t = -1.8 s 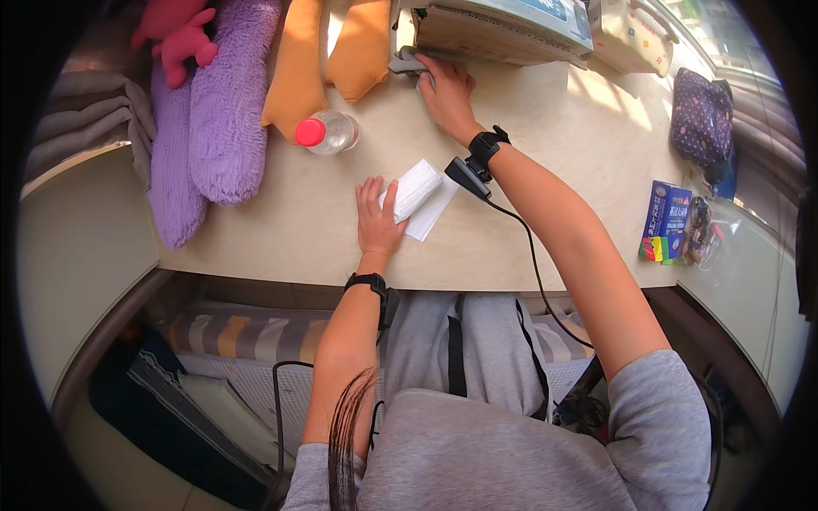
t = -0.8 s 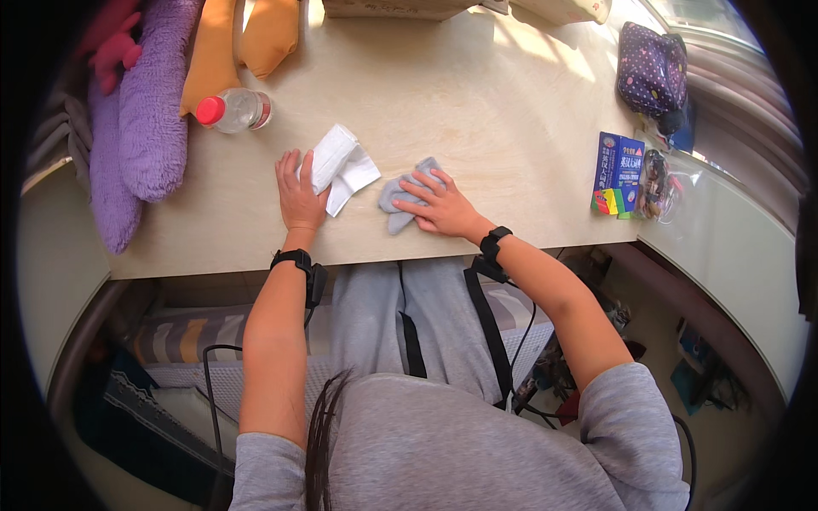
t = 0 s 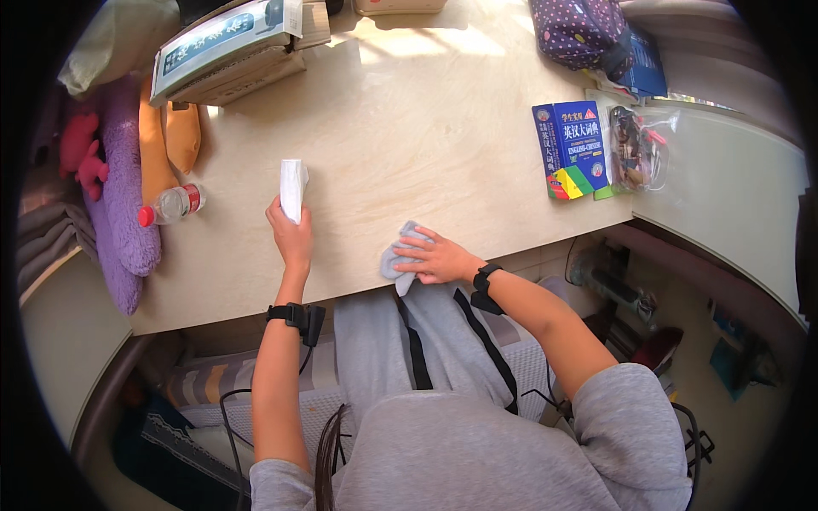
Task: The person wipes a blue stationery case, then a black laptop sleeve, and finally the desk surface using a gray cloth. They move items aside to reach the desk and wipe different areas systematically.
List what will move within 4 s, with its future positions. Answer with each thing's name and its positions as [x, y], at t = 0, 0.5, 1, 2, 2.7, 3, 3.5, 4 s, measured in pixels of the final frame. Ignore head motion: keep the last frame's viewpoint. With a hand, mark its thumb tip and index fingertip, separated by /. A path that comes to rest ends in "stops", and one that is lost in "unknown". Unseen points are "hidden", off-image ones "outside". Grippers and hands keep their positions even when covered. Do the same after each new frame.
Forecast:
gray cloth: [403, 257] [497, 177] [476, 143] [357, 185] [310, 219] [284, 292] [257, 383] [255, 350]
folded white tissue: [293, 188] [608, 110] [581, 136] stops
clear water bottle with red cap: [175, 204] [175, 204] [175, 204] [175, 204] [128, 300] [192, 436] outside [187, 490]
left hand: [305, 204]/[281, 194] [581, 119]/[599, 91] [540, 148]/[565, 117] [207, 217]/[172, 235] [126, 302]/[111, 269] [188, 433]/[148, 383] unknown
right hand: [420, 272]/[396, 266] [491, 173]/[495, 155] [488, 173]/[492, 152] [355, 211]/[349, 182] [323, 198]/[296, 196] [249, 240]/[208, 256] [189, 390]/[140, 368] [199, 357]/[158, 329]

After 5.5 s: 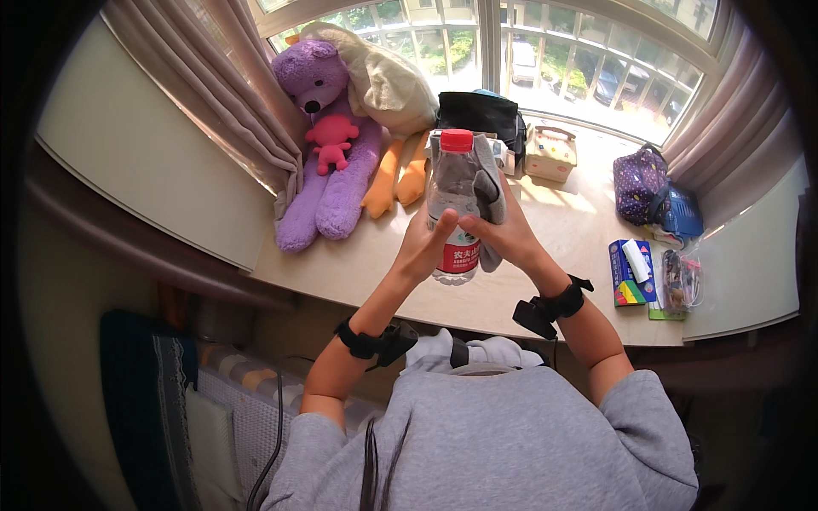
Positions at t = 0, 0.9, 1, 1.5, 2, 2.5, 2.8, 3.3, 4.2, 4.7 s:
gray cloth: [486, 192] [494, 213] [495, 227] [564, 280] [481, 267] [476, 236] [401, 273] [503, 298] [585, 335] [595, 327]
clear water bottle with red cap: [454, 211] [458, 281] [461, 289] [389, 248] [370, 225] stops
left hand: [450, 209]/[458, 196] [455, 253]/[476, 290] [467, 268]/[475, 298] [402, 252]/[387, 245] [381, 231]/[365, 224] [367, 272]/[355, 259] [369, 285]/[361, 272] [454, 286]/[449, 260] [485, 310]/[479, 262] [492, 310]/[485, 262]
right hand: [460, 221]/[469, 164] [480, 204]/[472, 204] [480, 214]/[472, 218] [560, 265]/[574, 266] [463, 289]/[472, 268] [462, 246]/[474, 229] [386, 295]/[391, 271] [489, 312]/[501, 289] [566, 347]/[585, 328] [582, 333]/[596, 316]

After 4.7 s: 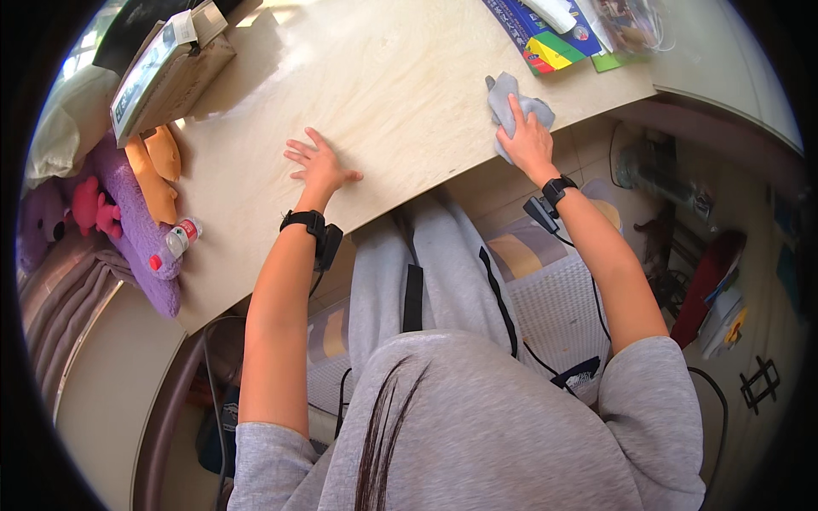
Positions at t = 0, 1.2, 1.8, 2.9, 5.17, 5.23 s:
gray cloth: [516, 112] [249, 264] [214, 278] [196, 300] [193, 314] [198, 308]
left hand: [360, 177]/[305, 131] [259, 282]/[247, 276] [224, 286]/[216, 283] [208, 316]/[213, 313] [190, 313]/[195, 307] [195, 308]/[201, 300]
right hand: [501, 129]/[510, 96] [273, 277]/[253, 278] [242, 287]/[221, 289] [211, 299]/[192, 303] [189, 295]/[175, 286] [188, 295]/[175, 286]

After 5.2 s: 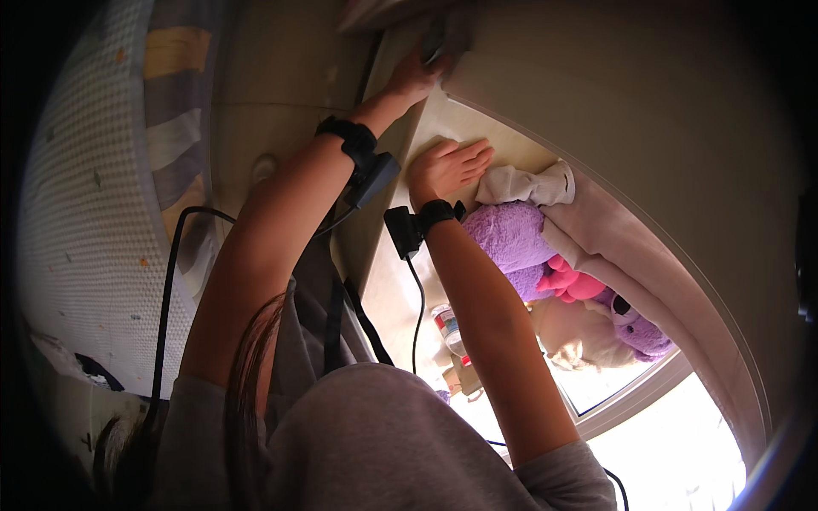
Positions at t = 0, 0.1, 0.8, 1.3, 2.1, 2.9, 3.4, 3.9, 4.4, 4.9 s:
gray cloth: [442, 45] [430, 73] [431, 81] [392, 203] [380, 258] [414, 111] [379, 245] [374, 271] [399, 193] [422, 125]
left hand: [451, 70]/[440, 55] [437, 98]/[426, 88] [443, 92]/[428, 89] [401, 220]/[391, 207] [387, 272]/[368, 260] [419, 121]/[390, 109] [384, 252]/[365, 222] [376, 276]/[354, 253] [402, 204]/[369, 174] [428, 141]/[394, 103]
right hand: [456, 141]/[491, 142] [457, 141]/[491, 142] [457, 141]/[490, 141] [465, 130]/[495, 130] [385, 280]/[436, 260] [373, 288]/[427, 268] [379, 278]/[434, 259] [363, 315]/[382, 302] [365, 262]/[412, 250] [355, 265]/[411, 248]

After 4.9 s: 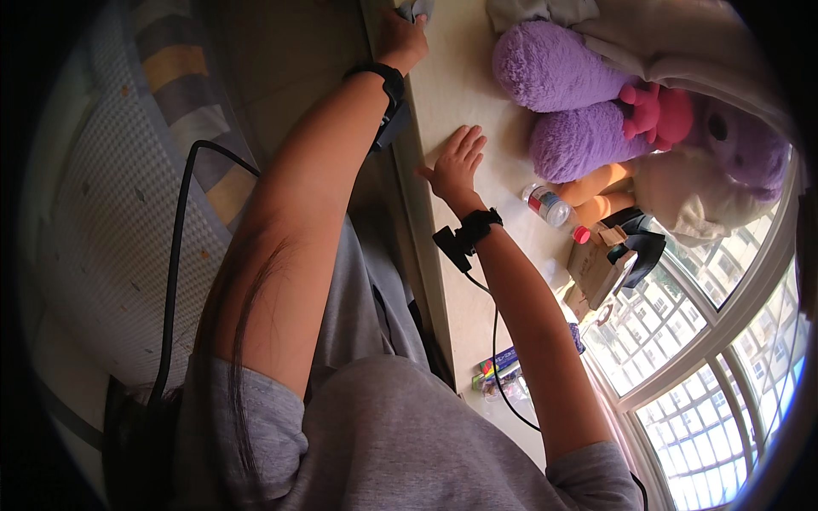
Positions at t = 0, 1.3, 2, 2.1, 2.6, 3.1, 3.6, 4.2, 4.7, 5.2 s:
gray cloth: [413, 9] [444, 267] [458, 173] [461, 175] [459, 253] [452, 327] [452, 319] [443, 280] [454, 346] [434, 381]
left hand: [426, 17]/[377, 5] [454, 245]/[446, 248] [461, 157]/[449, 151] [462, 164]/[449, 154] [461, 255]/[457, 239] [461, 310]/[472, 293] [426, 263]/[456, 240] [430, 260]/[453, 244] [453, 327]/[472, 307] [449, 322]/[474, 298]
right hand: [414, 171]/[467, 129] [441, 285]/[458, 274] [459, 164]/[467, 163] [460, 167]/[467, 164] [459, 251]/[467, 245] [455, 332]/[474, 330] [435, 321]/[466, 315] [429, 288]/[459, 282] [449, 352]/[463, 348] [441, 387]/[436, 384]

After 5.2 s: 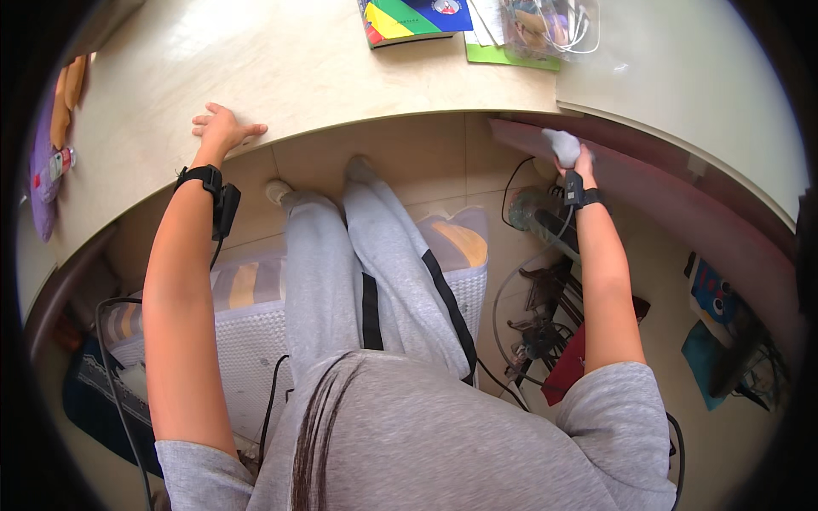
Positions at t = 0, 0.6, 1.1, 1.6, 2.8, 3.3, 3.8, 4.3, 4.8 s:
gray cloth: [562, 147] [419, 126] [441, 91] [316, 88] [118, 85] outside [101, 75] outside [163, 10]
left hand: [264, 129]/[207, 105] [264, 135]/[205, 112] [268, 135]/[208, 112] [279, 132]/[215, 110] [122, 122]/[103, 142] [123, 124]/[103, 142] [126, 125]/[104, 142] [122, 126]/[102, 144] [119, 129]/[101, 145]
right hand: [579, 141]/[573, 145] [436, 111]/[417, 111] [449, 99]/[484, 88] [308, 119]/[324, 73] [128, 100]/[120, 83] [222, 6]/outside [107, 91]/[101, 76] outside [165, 25]/[165, 6]

